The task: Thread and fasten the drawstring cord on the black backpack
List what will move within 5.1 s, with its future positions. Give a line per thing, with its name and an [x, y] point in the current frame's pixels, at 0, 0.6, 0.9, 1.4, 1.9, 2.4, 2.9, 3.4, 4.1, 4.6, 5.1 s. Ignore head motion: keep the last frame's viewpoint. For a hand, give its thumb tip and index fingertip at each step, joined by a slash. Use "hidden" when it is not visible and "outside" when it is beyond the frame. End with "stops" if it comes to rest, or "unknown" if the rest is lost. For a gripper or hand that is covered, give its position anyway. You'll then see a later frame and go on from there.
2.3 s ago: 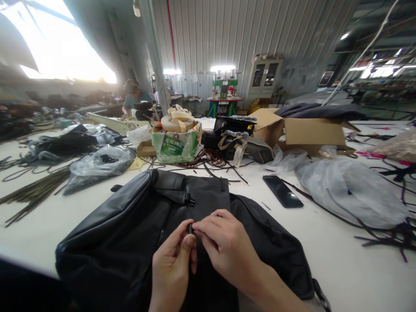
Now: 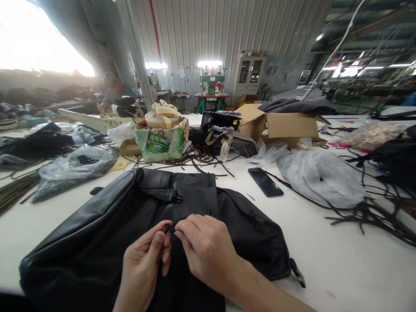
black oblong cord lock toggle: [166, 230] [167, 230] [166, 231] [167, 230] [167, 232] [169, 233] [169, 234] [168, 234] [168, 233] [170, 230] [165, 239]
left hand: [165, 232]/[168, 224] [166, 235]/[166, 224] [166, 235]/[167, 225] [165, 235]/[167, 225] [167, 238]/[167, 226] [168, 235]/[170, 225] [168, 237]/[169, 226] [167, 239]/[169, 227] [167, 239]/[169, 228] [172, 244]/[165, 221] [166, 249]/[166, 228]
right hand: [180, 232]/[178, 237] [176, 235]/[177, 239] [175, 236]/[175, 241] [174, 241]/[172, 242] [175, 239]/[176, 247] [181, 243]/[177, 247] [177, 241]/[173, 245] [179, 238]/[176, 241] [176, 240]/[172, 245] [179, 233]/[171, 237] [178, 235]/[166, 244]

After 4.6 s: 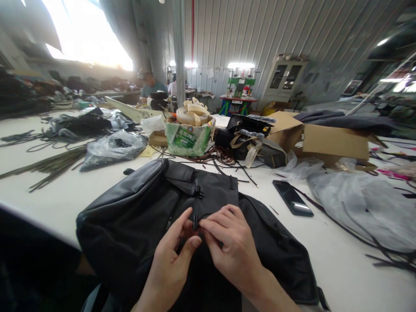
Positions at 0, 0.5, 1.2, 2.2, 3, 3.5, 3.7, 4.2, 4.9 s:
black drawstring cord: [203, 218] [195, 224] [190, 233] [185, 247] [183, 226] [190, 230] [191, 235] stops
black oblong cord lock toggle: [195, 223] [191, 229] [187, 239] hidden [202, 228] [199, 229] [199, 232] [210, 233] [211, 234]
left hand: [195, 236]/[189, 213] [190, 239]/[192, 219] [183, 234]/[181, 256] [179, 245]/[175, 268] [138, 214]/[157, 212] [185, 232]/[188, 226] [183, 232]/[188, 242] [176, 221]/[181, 233] [170, 224]/[170, 234]
right hand: [205, 227]/[198, 230] [203, 229]/[192, 234] [197, 237]/[192, 245] [180, 269]/[179, 245] [196, 239]/[197, 221] [194, 240]/[196, 223] [193, 241]/[196, 226] [205, 240]/[206, 229] [215, 238]/[219, 205]

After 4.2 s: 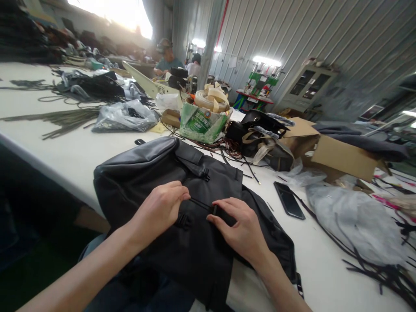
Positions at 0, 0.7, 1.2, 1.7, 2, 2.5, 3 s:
black backpack: [192, 217] [192, 217] [192, 217] [192, 217] [192, 217] [195, 200] hidden
left hand: [188, 193]/[190, 204] [181, 194]/[179, 203] [190, 188]/[182, 196] [186, 190]/[177, 188] [179, 181]/[168, 176] [177, 179]/[172, 176] [191, 176]/[182, 177]
right hand: [210, 215]/[211, 206] [220, 215]/[227, 189] [254, 195]/[249, 189] [226, 243]/[232, 228] [237, 257]/[242, 228] [253, 255]/[238, 243] unknown

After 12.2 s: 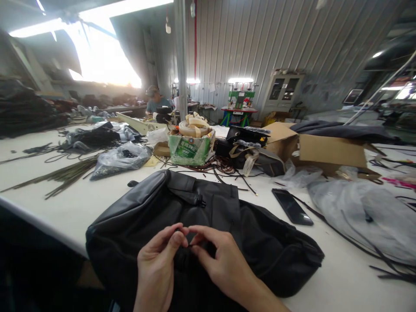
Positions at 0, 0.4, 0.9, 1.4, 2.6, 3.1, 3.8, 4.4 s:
black drawstring cord: [190, 238] [197, 228] [202, 229] [202, 231] [201, 235] [200, 233] [203, 240] [206, 238]
small black cord end cap: [185, 235] [187, 231] [189, 227] [187, 232] [194, 235] [194, 235] [196, 237] [199, 238]
left hand: [184, 233]/[180, 226] [183, 233]/[178, 228] [188, 233]/[185, 223] [189, 231]/[184, 228] [196, 235]/[190, 230] [196, 237]/[191, 231] [198, 238]/[194, 232] [204, 240]/[202, 235]
right hand: [195, 250]/[185, 232] [200, 232]/[196, 232] [204, 232]/[199, 230] [207, 234]/[204, 237] [207, 238]/[200, 239] [205, 236]/[201, 239] [204, 241]/[200, 245] [206, 240]/[200, 240]

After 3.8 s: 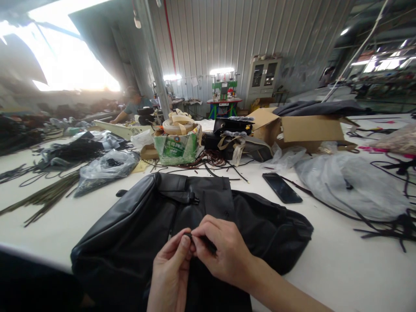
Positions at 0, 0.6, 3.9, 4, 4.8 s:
thin metal pin: hidden hidden [264, 202] [260, 204] [202, 230]
left hand: [190, 238]/[188, 231] [196, 238]/[196, 233] unknown
right hand: [197, 239]/[194, 244] [199, 237]/[193, 239] [269, 203]/[269, 206] [269, 202]/[269, 206] [211, 231]/[203, 235]

